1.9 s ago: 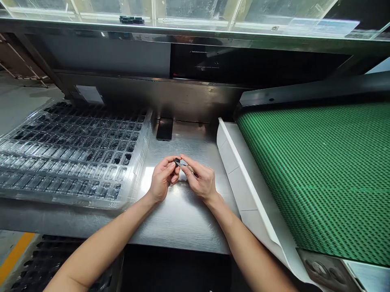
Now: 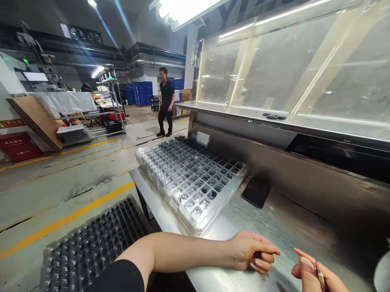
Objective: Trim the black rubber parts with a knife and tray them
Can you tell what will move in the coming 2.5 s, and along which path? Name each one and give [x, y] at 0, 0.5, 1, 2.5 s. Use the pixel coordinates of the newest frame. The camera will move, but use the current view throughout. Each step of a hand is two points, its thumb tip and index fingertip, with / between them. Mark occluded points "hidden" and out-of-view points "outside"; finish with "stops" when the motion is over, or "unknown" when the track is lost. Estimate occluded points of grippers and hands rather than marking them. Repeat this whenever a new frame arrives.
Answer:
left hand: [287, 255]/[277, 254] [219, 276]/[216, 280] [135, 229]/[147, 226] [187, 167]/[185, 167]

